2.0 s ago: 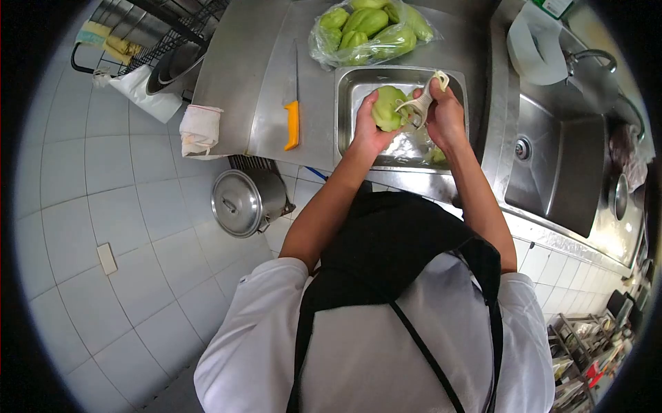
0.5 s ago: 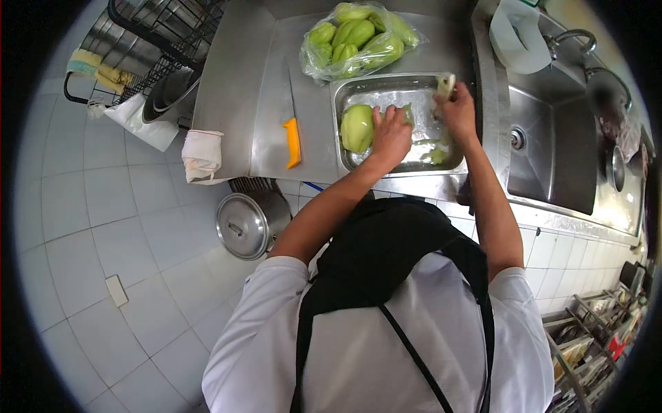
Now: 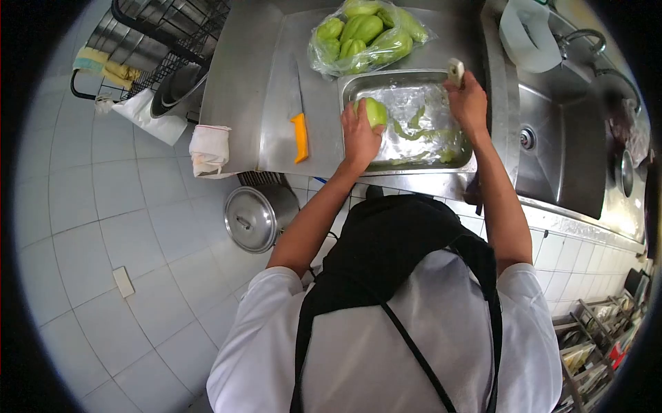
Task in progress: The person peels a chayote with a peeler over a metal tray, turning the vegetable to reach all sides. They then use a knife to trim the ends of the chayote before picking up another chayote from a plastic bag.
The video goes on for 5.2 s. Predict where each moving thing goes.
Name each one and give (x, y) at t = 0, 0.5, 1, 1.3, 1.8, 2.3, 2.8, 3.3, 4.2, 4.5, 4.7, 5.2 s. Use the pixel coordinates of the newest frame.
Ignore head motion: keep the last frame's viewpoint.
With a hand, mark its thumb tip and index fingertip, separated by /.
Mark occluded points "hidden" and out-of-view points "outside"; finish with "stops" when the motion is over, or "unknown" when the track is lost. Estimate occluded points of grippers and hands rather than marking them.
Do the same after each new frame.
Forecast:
green chayote: (370, 117) (382, 114) (393, 111) (394, 110) (391, 119) (386, 129) (392, 118) (407, 134) (400, 136) (391, 130) (394, 128) (406, 136)
white vegetable peeler: (455, 76) (438, 98) (421, 100) (417, 100) (416, 95) (430, 86) (421, 100) (417, 86) (420, 88) (430, 73) (423, 80) (419, 85)
left hand: (382, 126)/(364, 101) (393, 107)/(373, 92) (378, 94)/(392, 93) (377, 93)/(396, 92) (378, 101)/(396, 97) (371, 112)/(387, 111) (377, 97)/(397, 98) (394, 111)/(407, 111) (400, 137)/(401, 115) (390, 131)/(390, 110) (392, 127)/(395, 109) (401, 137)/(405, 112)
right hand: (448, 83)/(456, 74) (435, 92)/(435, 89) (422, 88)/(419, 86) (416, 89)/(415, 86) (413, 85)/(416, 80) (421, 83)/(430, 74) (417, 90)/(418, 84) (409, 80)/(417, 68) (413, 81)/(421, 76) (422, 69)/(429, 64) (422, 67)/(421, 64) (413, 84)/(418, 77)

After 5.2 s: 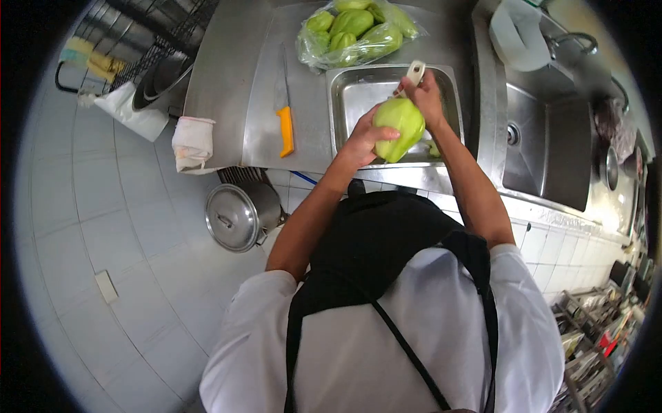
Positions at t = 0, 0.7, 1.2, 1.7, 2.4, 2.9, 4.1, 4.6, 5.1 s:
green chayote: (398, 129) (376, 109) (381, 105) (371, 115) (375, 109) (384, 113) (376, 116) (378, 111) (366, 111)
white vegetable peeler: (411, 80) (412, 84) (403, 90) (393, 69) (412, 81) (397, 85) (415, 77) (434, 80) (435, 83)
left hand: (394, 129)/(397, 105) (360, 91)/(379, 89) (365, 86)/(386, 82) (359, 104)/(372, 98) (360, 93)/(376, 89) (368, 90)/(382, 89) (385, 113)/(368, 92) (386, 125)/(385, 99) (358, 72)/(355, 75)
right hand: (404, 78)/(409, 72) (413, 68)/(415, 68) (401, 76)/(404, 71) (386, 59)/(392, 55) (412, 62)/(418, 60) (390, 79)/(395, 64) (409, 82)/(417, 66) (427, 84)/(435, 71) (429, 90)/(437, 78)

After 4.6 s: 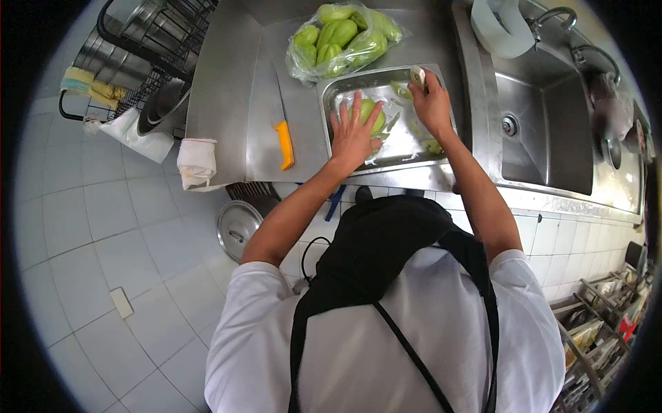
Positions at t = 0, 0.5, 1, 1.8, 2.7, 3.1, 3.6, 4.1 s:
white vegetable peeler: (418, 80) (420, 83) (422, 88) (394, 99) (390, 102) (391, 99) (391, 87) (410, 69)
left hand: (377, 130)/(373, 104) (344, 81)/(342, 84) (374, 124)/(363, 90) (361, 95)/(379, 95) (360, 108)/(377, 100) (362, 115)/(375, 103) (365, 120)/(377, 107) (367, 119)/(365, 104)
right hand: (412, 84)/(418, 70) (414, 90)/(421, 77) (412, 91)/(417, 86) (391, 83)/(394, 82) (385, 87)/(387, 86) (387, 84)/(389, 84) (387, 73)/(390, 73) (401, 74)/(415, 62)

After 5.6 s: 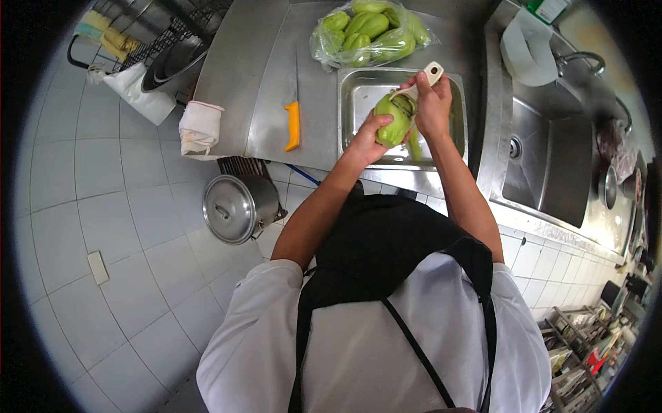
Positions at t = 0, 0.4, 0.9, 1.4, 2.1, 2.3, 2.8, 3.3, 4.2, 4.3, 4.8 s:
white vegetable peeler: (418, 88) (430, 88) (423, 94) (411, 99) (420, 78) (410, 94) (407, 106) (411, 89) (416, 89) (418, 90) (429, 82)
left hand: (390, 119)/(398, 104) (387, 128)/(395, 105) (377, 91)/(395, 94) (377, 91)/(397, 92) (359, 101)/(384, 102) (362, 98)/(391, 97) (369, 95)/(395, 97) (369, 103)/(394, 101) (392, 118)/(403, 104) (392, 121)/(404, 107) (367, 118)/(385, 108)
right hand: (419, 73)/(422, 73) (424, 80)/(433, 77) (426, 76)/(430, 74) (412, 81)/(414, 81) (418, 66)/(425, 61) (409, 77)/(413, 76) (406, 90)/(410, 86) (408, 74)/(413, 73) (416, 71)/(420, 69) (417, 71)/(421, 69) (423, 70)/(431, 67)

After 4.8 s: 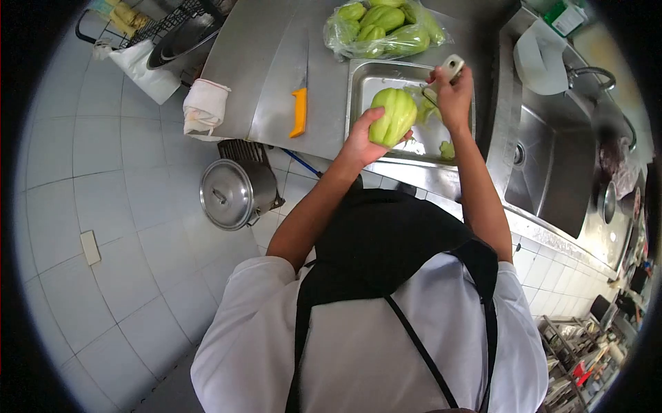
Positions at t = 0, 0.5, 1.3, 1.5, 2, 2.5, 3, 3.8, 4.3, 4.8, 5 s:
green chayote: (392, 117) (393, 103) (393, 112) (384, 112) (395, 112) (394, 119) (394, 104) (395, 115) (382, 117) (403, 113) (403, 117)
white vegetable peeler: (443, 80) (422, 99) (438, 82) (425, 79) (422, 88) (438, 81) (455, 91) (424, 80) (429, 82) (433, 99) (436, 90)
left hand: (379, 109)/(398, 100) (370, 83)/(400, 83) (366, 93)/(402, 91) (359, 93)/(395, 91) (387, 106)/(403, 95) (378, 113)/(401, 101) (374, 85)/(398, 83) (380, 97)/(400, 90) (383, 100)/(381, 96) (392, 88)/(411, 94) (393, 92)/(408, 95)
right hand: (439, 67)/(446, 65) (428, 80)/(430, 79) (428, 73)/(439, 70) (421, 81)/(434, 70) (423, 70)/(426, 68) (432, 81)/(443, 75) (455, 76)/(458, 76) (425, 63)/(430, 63) (427, 83)/(436, 72) (439, 83)/(438, 85) (443, 74)/(438, 75)

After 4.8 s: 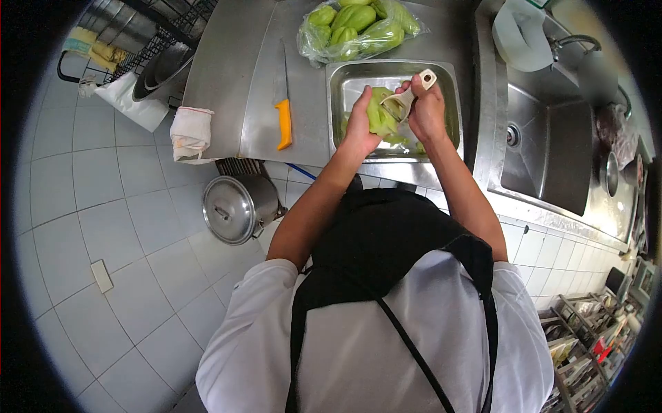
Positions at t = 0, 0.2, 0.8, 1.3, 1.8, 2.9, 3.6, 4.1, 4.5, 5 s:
green chayote: (383, 112) (383, 116) (377, 114) (380, 129) (382, 119) (389, 118) (385, 120) (386, 118) (394, 119) (371, 123)
white vegetable peeler: (411, 94) (413, 84) (421, 74) (416, 78) (415, 72) (408, 83) (409, 76) (402, 79) (422, 72) (426, 78)
left hand: (368, 88)/(389, 92) (369, 92)/(386, 93) (371, 106)/(382, 100) (377, 131)/(387, 109) (387, 123)/(386, 96) (401, 137)/(382, 94) (398, 129)/(386, 98) (397, 126)/(390, 99) (402, 137)/(391, 96) (384, 127)/(369, 102)
right hand: (415, 76)/(413, 79) (418, 66)/(413, 68) (422, 54)/(423, 56) (410, 65)/(416, 65) (416, 49)/(416, 51) (407, 58)/(407, 61) (407, 57)/(411, 57) (399, 60)/(399, 56) (413, 65)/(419, 62) (424, 65)/(424, 65)

